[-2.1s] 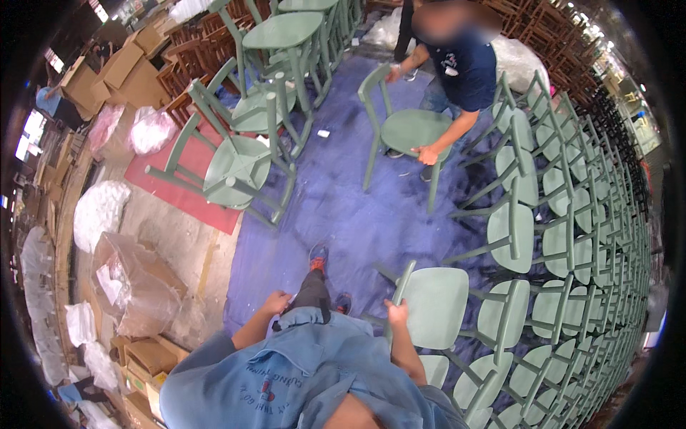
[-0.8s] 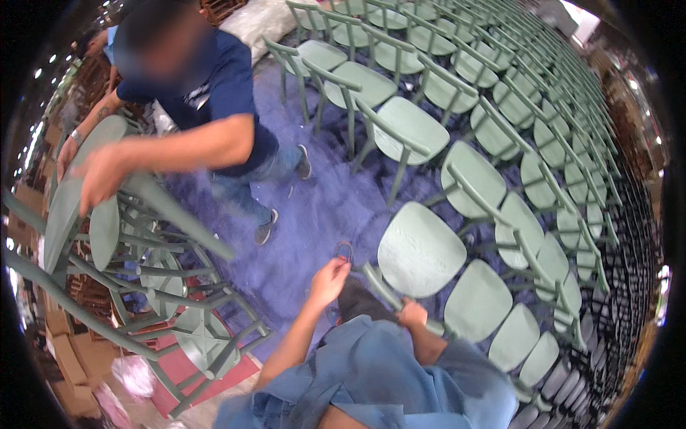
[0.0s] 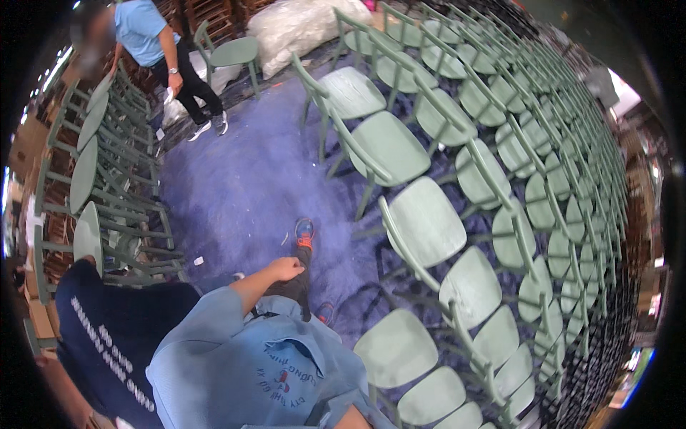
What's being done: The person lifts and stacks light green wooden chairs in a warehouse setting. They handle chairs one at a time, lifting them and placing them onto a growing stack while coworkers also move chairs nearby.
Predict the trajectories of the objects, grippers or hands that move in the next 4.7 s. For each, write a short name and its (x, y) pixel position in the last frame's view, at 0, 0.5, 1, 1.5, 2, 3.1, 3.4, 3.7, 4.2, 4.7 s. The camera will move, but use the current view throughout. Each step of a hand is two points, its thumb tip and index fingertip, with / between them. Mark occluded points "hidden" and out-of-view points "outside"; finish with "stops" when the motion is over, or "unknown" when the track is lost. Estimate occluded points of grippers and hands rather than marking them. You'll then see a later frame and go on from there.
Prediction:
left hand: (303, 270)/(297, 270) (244, 173)/(241, 181) (230, 158)/(231, 157) (232, 72)/(233, 76) (246, 27)/(247, 30) (274, 20)/(271, 21) (287, 22)/(285, 26) (286, 21)/(285, 26) (283, 17)/(286, 20) (287, 22)/(285, 26)
right hand: (358, 385)/(368, 380) (345, 184)/(346, 183) (286, 75)/(288, 79) (288, 51)/(291, 54) (279, 13)/(280, 12) (297, 22)/(293, 17) (299, 24)/(299, 21) (299, 21)/(301, 20) (285, 15)/(286, 14) (294, 12)/(296, 13)

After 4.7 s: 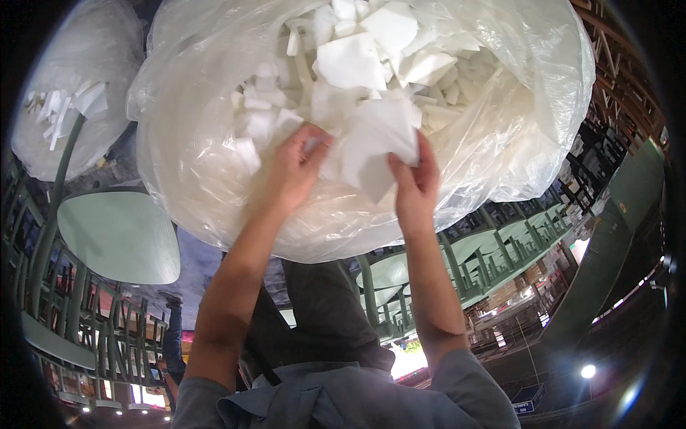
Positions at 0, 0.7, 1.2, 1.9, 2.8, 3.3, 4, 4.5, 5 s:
stack of white foam pieces: (377, 145) (298, 162) (272, 160) (275, 168) (239, 154) (157, 186) (269, 145) (268, 167) (274, 177)
left hand: (328, 152)/(319, 128) (302, 161)/(296, 145) (270, 147)/(276, 122) (271, 175)/(270, 156) (232, 155)/(225, 136) (170, 192)/(161, 172) (271, 154)/(273, 131) (290, 182)/(261, 148) (275, 188)/(258, 158)
right hand: (399, 155)/(415, 130) (358, 95)/(388, 71) (382, 128)/(397, 122) (366, 57)/(378, 56) (378, 33)/(392, 23) (433, 70)/(448, 69) (287, 129)/(282, 120) (338, 77)/(343, 62) (352, 144)/(338, 137)

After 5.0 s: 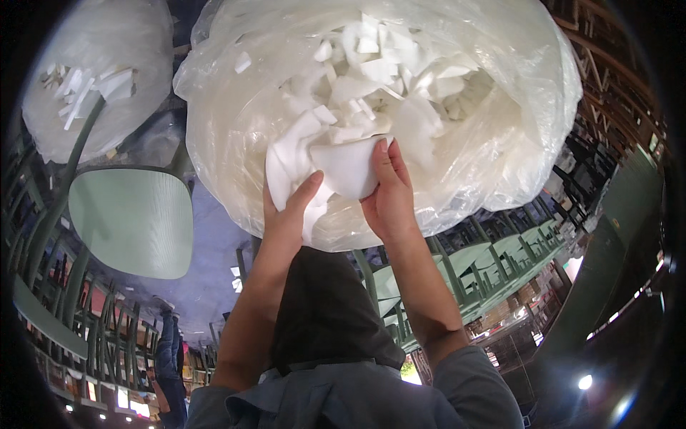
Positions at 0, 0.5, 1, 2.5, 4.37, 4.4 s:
stack of white foam pieces: (311, 166) (274, 195) (458, 202) (410, 209) (404, 194) (404, 192)
large clear plastic bag of foam scraps: (375, 113) (375, 113) (408, 136) (424, 156) stops
left hand: (313, 174)/(293, 152) (270, 200)/(279, 183) (446, 222)/(449, 193) (411, 215)/(394, 199) (411, 203)/(385, 181) (411, 200)/(384, 178)
right hand: (381, 142)/(368, 136) (308, 209)/(303, 198) (492, 263)/(494, 261) (423, 246)/(429, 226) (507, 195)/(510, 190) (499, 188)/(504, 181)

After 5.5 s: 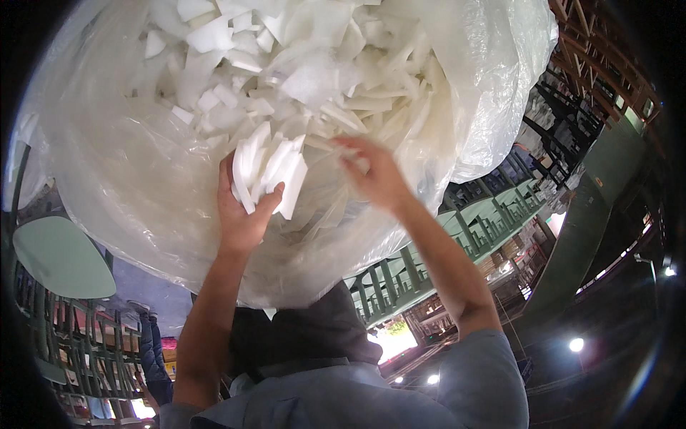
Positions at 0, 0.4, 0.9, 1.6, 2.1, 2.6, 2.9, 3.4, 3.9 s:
stack of white foam pieces: (268, 168) (276, 170) (254, 171) (252, 172) (266, 177) (270, 181) (267, 181) (261, 176) (268, 183)
left hand: (283, 188)/(251, 148) (288, 190)/(250, 156) (269, 185)/(232, 152) (268, 186)/(229, 153) (296, 206)/(249, 165) (286, 199)/(248, 163) (281, 197)/(243, 161) (283, 195)/(232, 165) (280, 204)/(240, 167)
right hand: (350, 162)/(346, 140) (377, 111)/(377, 121) (356, 107)/(360, 115) (404, 142)/(399, 145) (306, 221)/(306, 217) (382, 114)/(383, 110) (398, 129)/(402, 120) (442, 174)/(450, 173) (336, 167)/(325, 152)

